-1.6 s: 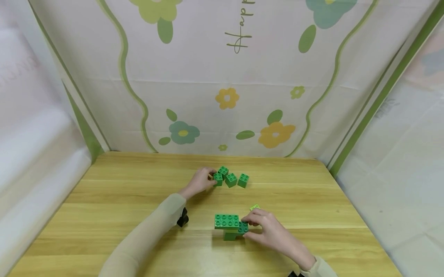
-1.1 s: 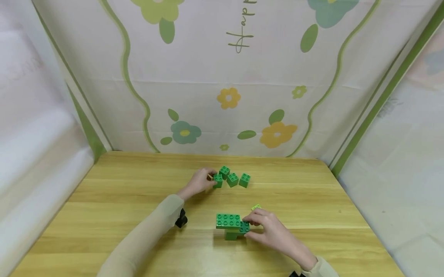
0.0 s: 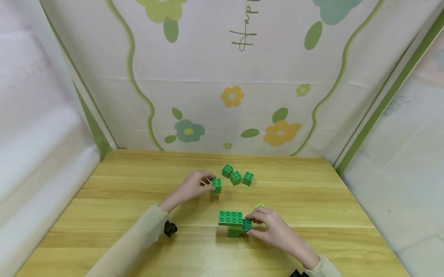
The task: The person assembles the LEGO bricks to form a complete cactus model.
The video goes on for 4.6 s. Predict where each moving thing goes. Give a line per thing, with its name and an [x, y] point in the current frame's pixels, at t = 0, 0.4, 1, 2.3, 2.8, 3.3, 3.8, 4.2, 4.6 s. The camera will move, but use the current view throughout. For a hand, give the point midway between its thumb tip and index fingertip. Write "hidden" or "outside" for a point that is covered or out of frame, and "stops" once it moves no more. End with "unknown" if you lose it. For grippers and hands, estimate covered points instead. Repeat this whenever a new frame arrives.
green square LEGO brick: [216, 185] [215, 191] [214, 197] [218, 204] [218, 207] stops
left hand: [215, 185] [214, 190] [213, 197] [217, 204] [216, 208] [218, 209] stops
right hand: [246, 228] [246, 229] [246, 228] [247, 225] [246, 225] [245, 224] [237, 217] stops

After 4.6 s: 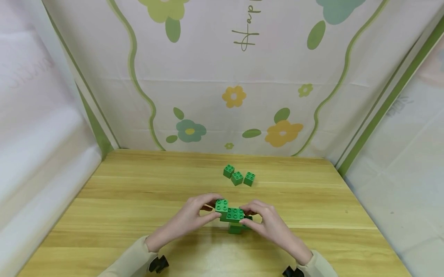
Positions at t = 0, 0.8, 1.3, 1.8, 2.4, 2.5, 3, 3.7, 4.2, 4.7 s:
left hand: [223, 209] [223, 209] [223, 209] [222, 214] [222, 220] stops
right hand: [239, 218] [239, 219] [239, 218] [239, 219] [251, 209] [255, 207] [261, 208] [263, 210] [263, 214] [263, 217]

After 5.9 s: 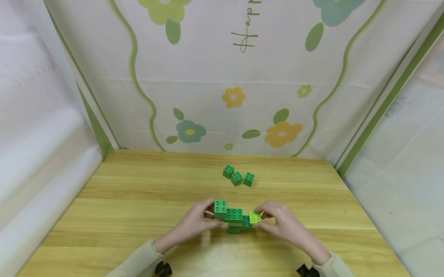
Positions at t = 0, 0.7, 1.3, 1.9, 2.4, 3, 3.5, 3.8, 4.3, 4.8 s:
left hand: [223, 220] [231, 223] stops
right hand: [256, 222] [254, 224] [253, 223] [253, 222] [253, 223] [252, 223] [252, 224] [252, 223] [253, 206] [253, 188]

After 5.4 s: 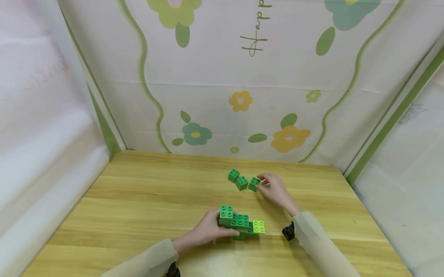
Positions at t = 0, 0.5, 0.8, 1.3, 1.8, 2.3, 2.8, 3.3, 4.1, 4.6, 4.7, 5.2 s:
green square LEGO brick: [255, 184] [255, 184] [255, 185] [258, 190] [260, 195] [263, 202] [266, 207] [270, 212] [269, 219] [267, 221] stops
right hand: [257, 183] [256, 184] [257, 185] [260, 189] [262, 196] [265, 203] [269, 208] [272, 212] [271, 220] [270, 223] stops

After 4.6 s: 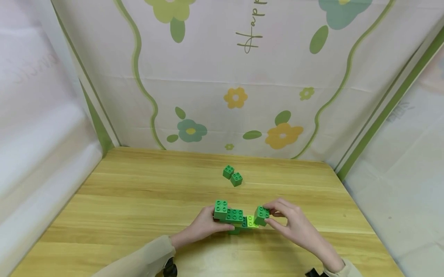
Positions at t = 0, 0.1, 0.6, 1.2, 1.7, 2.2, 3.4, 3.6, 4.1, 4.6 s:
right hand: [264, 218] [264, 218] [263, 219] [263, 220] [262, 219] [261, 220] [261, 218] [261, 218] [262, 214] [257, 193]

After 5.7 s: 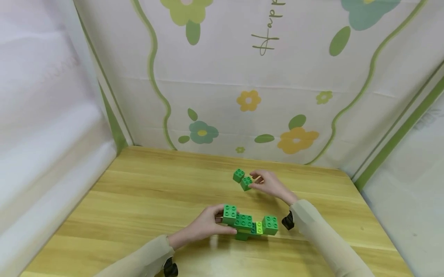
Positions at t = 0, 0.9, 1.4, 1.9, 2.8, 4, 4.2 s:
green square LEGO brick: [246, 183] [246, 184] [247, 184] [252, 185] [256, 195] [251, 216] [251, 216]
right hand: [250, 182] [246, 183] [247, 183] [252, 185] [256, 195] [249, 216] [249, 217]

